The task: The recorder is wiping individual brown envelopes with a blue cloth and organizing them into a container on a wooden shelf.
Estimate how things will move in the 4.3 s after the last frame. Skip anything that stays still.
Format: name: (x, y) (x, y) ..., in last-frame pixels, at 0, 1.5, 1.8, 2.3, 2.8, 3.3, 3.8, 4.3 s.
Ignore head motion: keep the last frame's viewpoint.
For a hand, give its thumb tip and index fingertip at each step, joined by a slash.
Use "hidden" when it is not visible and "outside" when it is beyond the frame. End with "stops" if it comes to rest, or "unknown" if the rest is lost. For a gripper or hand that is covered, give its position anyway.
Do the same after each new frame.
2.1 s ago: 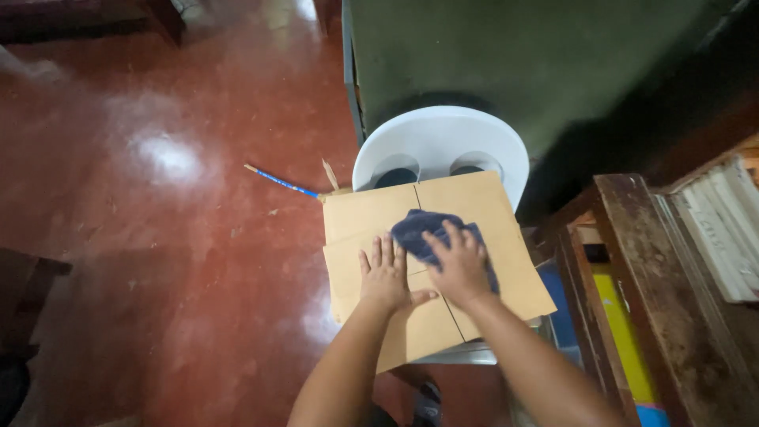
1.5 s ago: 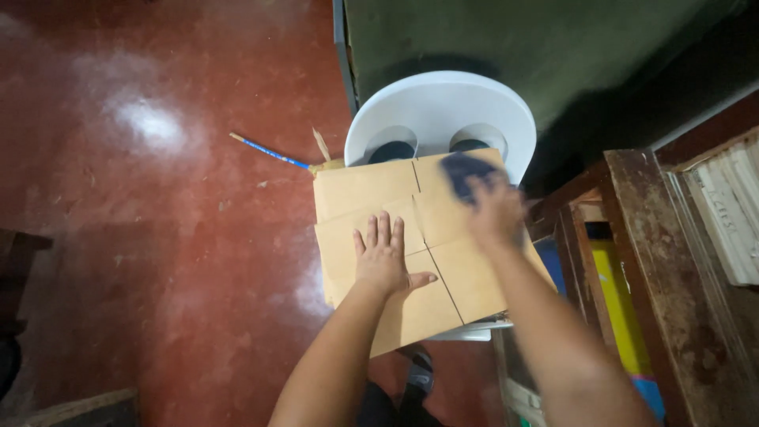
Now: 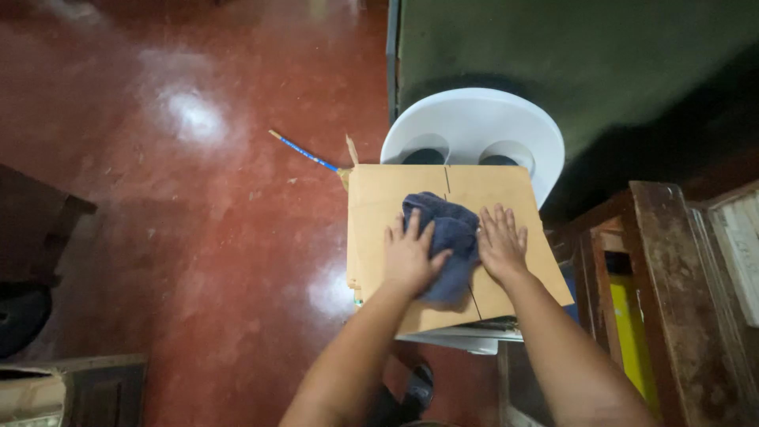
blue cloth: (444, 243) (371, 177) (421, 193) (556, 353) stops
brown envelope with string: (457, 255) (453, 287) (469, 342) hidden hidden hidden outside outside
left hand: (447, 257)/(431, 226) (362, 203)/(352, 173) (420, 188)/(422, 160) (537, 350)/(587, 332) unknown
right hand: (481, 232)/(483, 213) (462, 242)/(463, 205) (510, 285)/(499, 275) outside unknown

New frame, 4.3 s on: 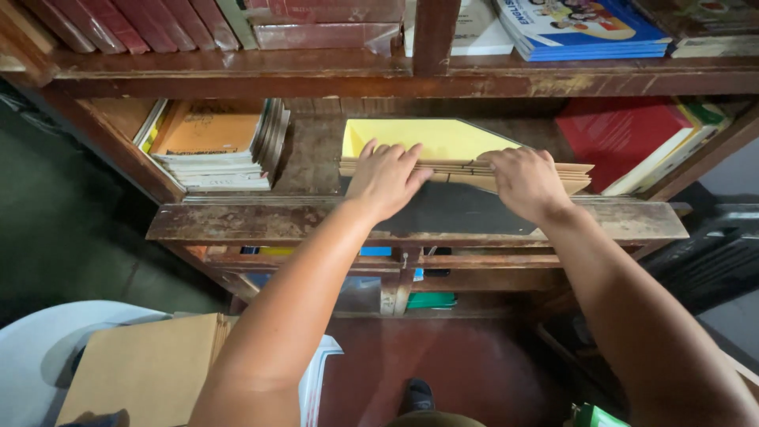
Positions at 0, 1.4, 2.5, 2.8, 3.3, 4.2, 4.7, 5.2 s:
blue cloth: (95, 420) outside (84, 378) (128, 392) (115, 412) outside (233, 372) (184, 296)
brown envelope with string: (145, 370) (145, 370) (145, 370) (145, 370) (145, 370) outside outside outside
left hand: (423, 172)/(421, 149) outside (181, 426)/outside (184, 426)/outside outside outside outside outside
right hand: (496, 169)/(489, 165) (133, 413)/(98, 398) (114, 388)/(91, 372) (165, 402)/(143, 376) (144, 406)/(109, 389) outside (285, 363)/(250, 353) (226, 264)/(219, 240)

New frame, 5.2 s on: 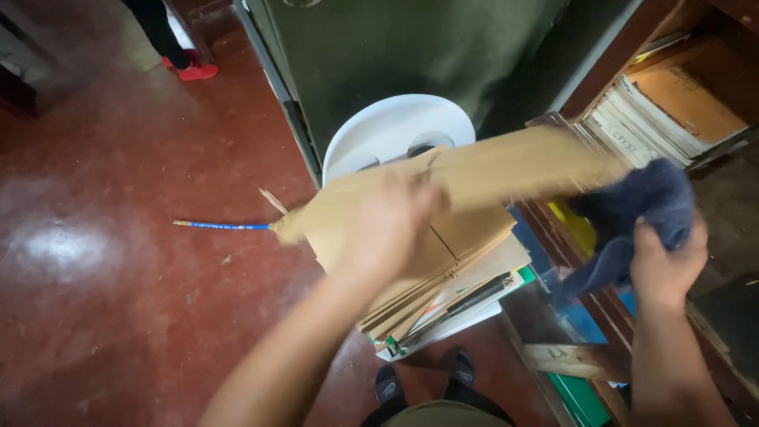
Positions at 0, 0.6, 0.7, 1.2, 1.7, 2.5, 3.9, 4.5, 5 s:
blue cloth: (634, 219) (386, 224) (392, 210) (484, 263) (598, 261) (425, 176) (465, 223) stops
brown envelope with string: (457, 184) (395, 252) (391, 247) (387, 245) (444, 244) (386, 266) (321, 176) (545, 214) (594, 304)
left hand: (425, 220)/(435, 208) (407, 299)/(406, 278) (412, 299)/(409, 270) (408, 293)/(415, 277) (413, 226)/(421, 226) (355, 274)/(336, 237) (259, 216)/(249, 185) (467, 203)/(470, 196) (514, 288)/(520, 272)
right hand: (645, 226)/(670, 207) (372, 252)/(366, 230) (384, 236)/(378, 215) (493, 292)/(492, 258) (608, 260)/(630, 241) (404, 205)/(400, 182) (481, 210)/(458, 195) (599, 311)/(604, 281) (626, 412)/(635, 382)

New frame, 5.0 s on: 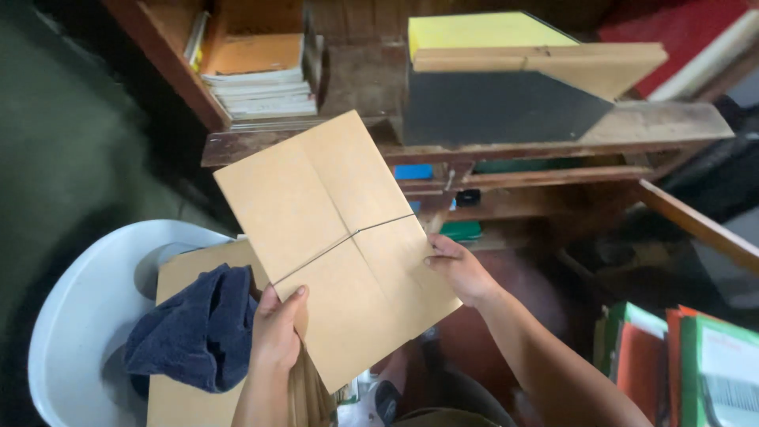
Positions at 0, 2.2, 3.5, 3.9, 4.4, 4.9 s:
brown envelope with string: (338, 243) (450, 58) stops
black and yellow file holder: (510, 85) (517, 65) (663, 39) (658, 44) (660, 44) hidden
left hand: (299, 294)/(295, 276) (494, 99)/(451, 120) (637, 77)/(607, 65) (642, 69)/(610, 58) (573, 74)/(542, 85) (314, 191)/(269, 190)
right hand: (431, 264)/(420, 240) (586, 131)/(598, 130) (635, 102)/(666, 112) (641, 93)/(669, 107) (571, 119)/(598, 108) (331, 185)/(325, 159)

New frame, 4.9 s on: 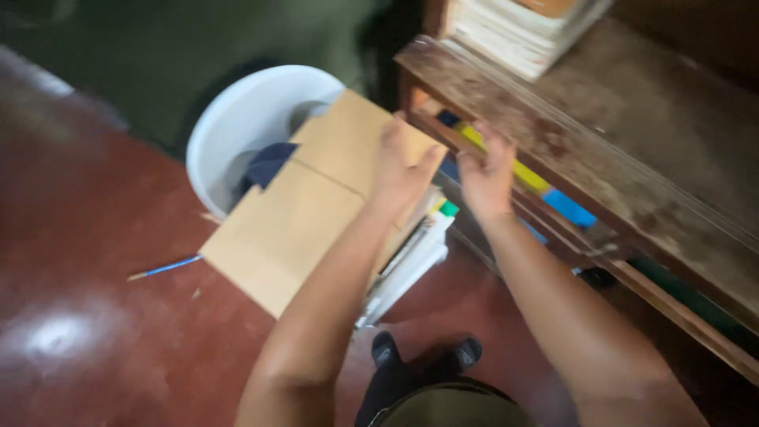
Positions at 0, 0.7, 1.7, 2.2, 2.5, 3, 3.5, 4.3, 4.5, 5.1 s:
blue cloth: (268, 166) (268, 166) (268, 166) (268, 166) (268, 166) (318, 189) (405, 182) (398, 141) (441, 190) (333, 205)
brown envelope with string: (323, 202) (390, 145) (652, 152) (669, 122) (617, 124) stops
brown envelope with string: hidden (318, 197) (318, 197) (318, 197) (318, 197) (318, 197) (318, 197) (318, 197) (318, 197) (349, 200)
left hand: (442, 153)/(404, 118) (304, 186)/(295, 170) (577, 135)/(570, 137) (604, 155)/(599, 171) (509, 165)/(505, 167) (283, 220)/(273, 206) (344, 209)/(314, 188) (389, 225)/(356, 190) (390, 224)/(357, 189) (253, 227)/(249, 221)
right hand: (464, 158)/(481, 129) (461, 179)/(496, 160) (715, 128)/(731, 104) (620, 181)/(640, 145) (604, 175)/(634, 140) (279, 193)/(283, 141) (389, 188)/(360, 157) (375, 145)/(361, 116) (434, 208)/(406, 173) (297, 207)/(290, 170)

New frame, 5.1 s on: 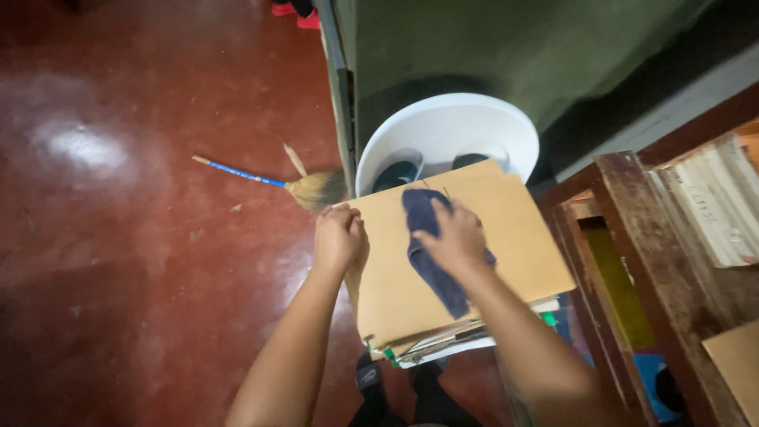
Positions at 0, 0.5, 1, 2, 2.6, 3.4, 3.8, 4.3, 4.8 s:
blue cloth: (439, 249) (403, 251) (516, 326) (513, 263) (454, 228) (425, 279) (377, 280) (408, 267) (424, 241)
brown envelope with string: (457, 255) (460, 249) (441, 248) (412, 279) (437, 274) stops
left hand: (361, 223)/(359, 214) (348, 227)/(356, 212) (453, 292)/(440, 250) (428, 288)/(401, 221) (438, 304)/(409, 231) (376, 199)/(369, 179) (425, 293)/(389, 244) (435, 269)/(429, 230) (463, 235)/(468, 208)
right hand: (418, 238)/(434, 202) (383, 250)/(384, 212) (527, 318)/(546, 283) (504, 261)/(524, 227) (429, 235)/(429, 198) (453, 236)/(464, 203) (454, 254)/(460, 233) (472, 239)/(467, 212) (472, 236)/(473, 214)

